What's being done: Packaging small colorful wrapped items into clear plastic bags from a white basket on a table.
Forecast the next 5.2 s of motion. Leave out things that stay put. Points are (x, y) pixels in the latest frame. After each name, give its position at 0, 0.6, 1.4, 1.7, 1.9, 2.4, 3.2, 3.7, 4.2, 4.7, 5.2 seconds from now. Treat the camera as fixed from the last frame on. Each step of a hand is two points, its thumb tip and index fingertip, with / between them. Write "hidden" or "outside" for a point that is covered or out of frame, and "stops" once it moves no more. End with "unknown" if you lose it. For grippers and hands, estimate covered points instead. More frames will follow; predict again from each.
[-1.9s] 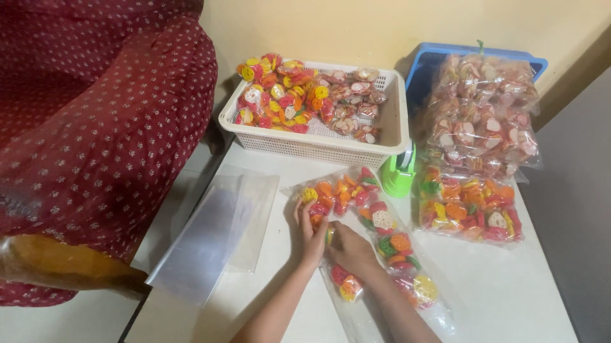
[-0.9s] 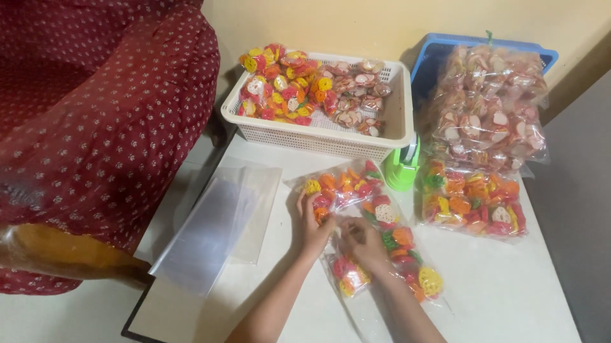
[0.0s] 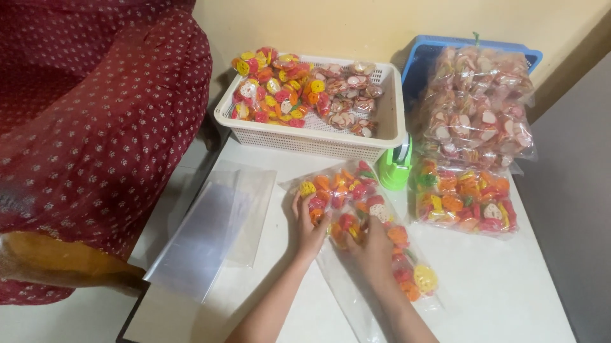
small packet of red, orange and yellow pieces: (346, 229) (334, 219) (336, 218) (338, 219) (338, 219) hidden hidden hidden hidden hidden hidden
small colorful packet with a white disc: (374, 208) (374, 208) (374, 208) (374, 205) (371, 209) (358, 221) (354, 222) (357, 217) (360, 217) (356, 219) (351, 216)
left hand: (329, 214)/(316, 196) (326, 211)/(318, 194) (337, 221)/(343, 213) (336, 221)/(343, 213) (336, 220)/(344, 214) (335, 220)/(343, 212) stops
right hand: (345, 233)/(359, 232) (334, 238)/(341, 221) (334, 235)/(334, 207) (349, 240)/(354, 202) (347, 236)/(356, 213) (354, 233)/(361, 220) (346, 233)/(362, 215) (348, 226)/(371, 212) (353, 228)/(374, 216) (345, 228)/(364, 214) (344, 233)/(362, 208)

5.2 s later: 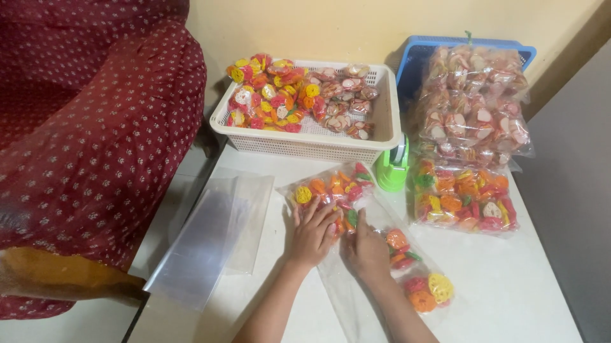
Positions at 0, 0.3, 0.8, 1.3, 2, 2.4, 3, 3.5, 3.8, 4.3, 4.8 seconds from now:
small packet of orange, red and green pieces: (399, 250) (399, 250) (399, 250) (399, 250) (399, 250) (399, 250) (396, 255) (382, 247) (374, 233) (373, 220) (370, 220)
left hand: (334, 225)/(342, 213) (335, 226)/(343, 211) (349, 225)/(356, 211) (349, 226)/(358, 215) (348, 225)/(356, 216) (347, 225)/(356, 215) (349, 224)/(355, 215) (349, 225)/(355, 215) (348, 224)/(356, 214) (348, 225)/(355, 213) (364, 215)/(374, 208)
right hand: (343, 237)/(361, 211) (345, 236)/(359, 210) (348, 236)/(362, 209) (348, 238)/(362, 212) (346, 243)/(360, 216) (349, 240)/(364, 214) (355, 252)/(358, 241) (358, 272)/(361, 239) (364, 260)/(369, 237) (370, 229)/(379, 216) (348, 238)/(367, 202)

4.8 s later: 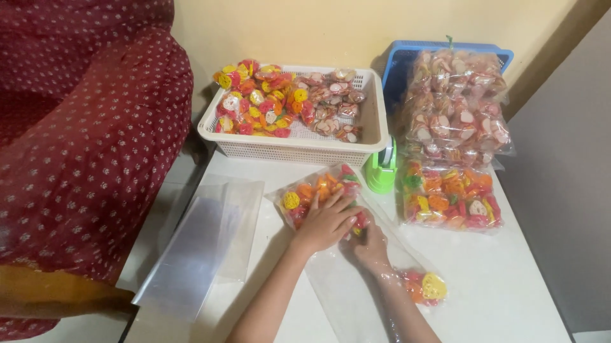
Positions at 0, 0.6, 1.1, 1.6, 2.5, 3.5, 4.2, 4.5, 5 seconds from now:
small colorful packet with a yellow disc: (423, 287) (423, 287) (423, 287) (423, 287) (423, 287) (380, 263) (375, 223) (370, 213) (366, 202)
left hand: (354, 217)/(364, 210) (358, 220)/(362, 213) (359, 220)/(363, 213) (359, 221)/(364, 213) (362, 225)/(367, 215) stops
right hand: (340, 240)/(357, 204) (346, 238)/(352, 216) (343, 235)/(353, 215) (345, 233)/(367, 208) (347, 243)/(358, 212) (359, 288)/(394, 253) (378, 229)/(380, 226) (376, 234)/(383, 215) (366, 230)/(372, 215)

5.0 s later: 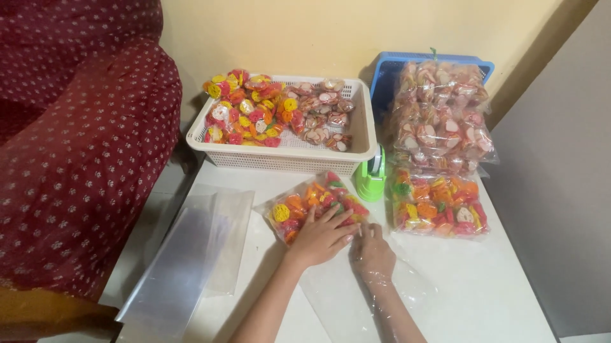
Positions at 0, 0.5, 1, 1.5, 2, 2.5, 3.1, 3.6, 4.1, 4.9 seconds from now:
right hand: (356, 238)/(362, 222) (346, 237)/(345, 229) (350, 239)/(352, 250) (335, 253)/(331, 235) (324, 260)/(317, 237) (313, 267)/(307, 248) (313, 269)/(306, 251) (345, 239)/(348, 239) (354, 240)/(363, 239) (353, 241)/(362, 227)

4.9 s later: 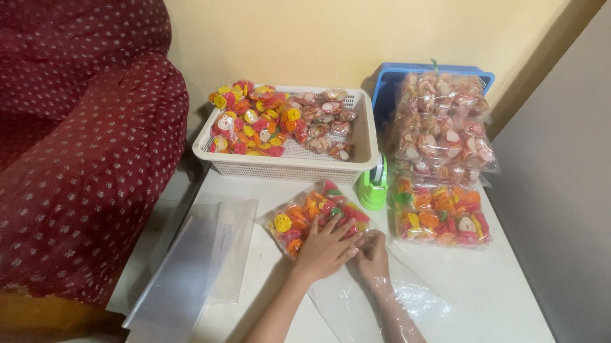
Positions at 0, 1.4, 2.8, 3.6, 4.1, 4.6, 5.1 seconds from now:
clear plastic bag of colorful packets: (351, 264) (351, 264) (388, 245) (385, 243) (376, 231) (364, 234) (359, 238)
left hand: (356, 250)/(361, 232) (318, 276)/(336, 265) (303, 240)/(322, 221) (314, 182)/(326, 173) (298, 152)/(315, 154) (324, 273)/(321, 220) (339, 254)/(330, 224)
right hand: (356, 249)/(365, 235) (365, 285)/(388, 252) (501, 225)/(505, 217) (509, 213)/(510, 158) (514, 176)/(501, 159) (395, 250)/(394, 236) (383, 256)/(387, 239)

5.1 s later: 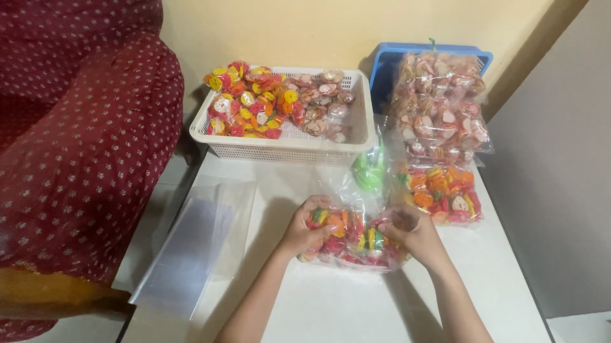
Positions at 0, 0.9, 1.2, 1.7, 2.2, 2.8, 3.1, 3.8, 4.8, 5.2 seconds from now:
clear plastic bag of colorful packets: (355, 215) (368, 208) (367, 207) (368, 211) (370, 218) (373, 218) (372, 221) (373, 222) (383, 219) (375, 217)
left hand: (335, 231)/(327, 202) (317, 142)/(320, 138) (300, 171)/(299, 139) (317, 219)/(316, 200) (304, 218)/(316, 205) (308, 217)/(312, 209) (307, 215)/(308, 204) (300, 217)/(305, 208) (473, 117)/(471, 132) (456, 141)/(450, 119)
right hand: (377, 231)/(382, 215) (479, 149)/(481, 148) (491, 152)/(493, 127) (484, 161)/(484, 155) (492, 155)/(486, 149) (503, 138)/(506, 121) (480, 223)/(476, 215) (414, 249)/(417, 252) (406, 232)/(416, 216) (408, 235)/(418, 220)

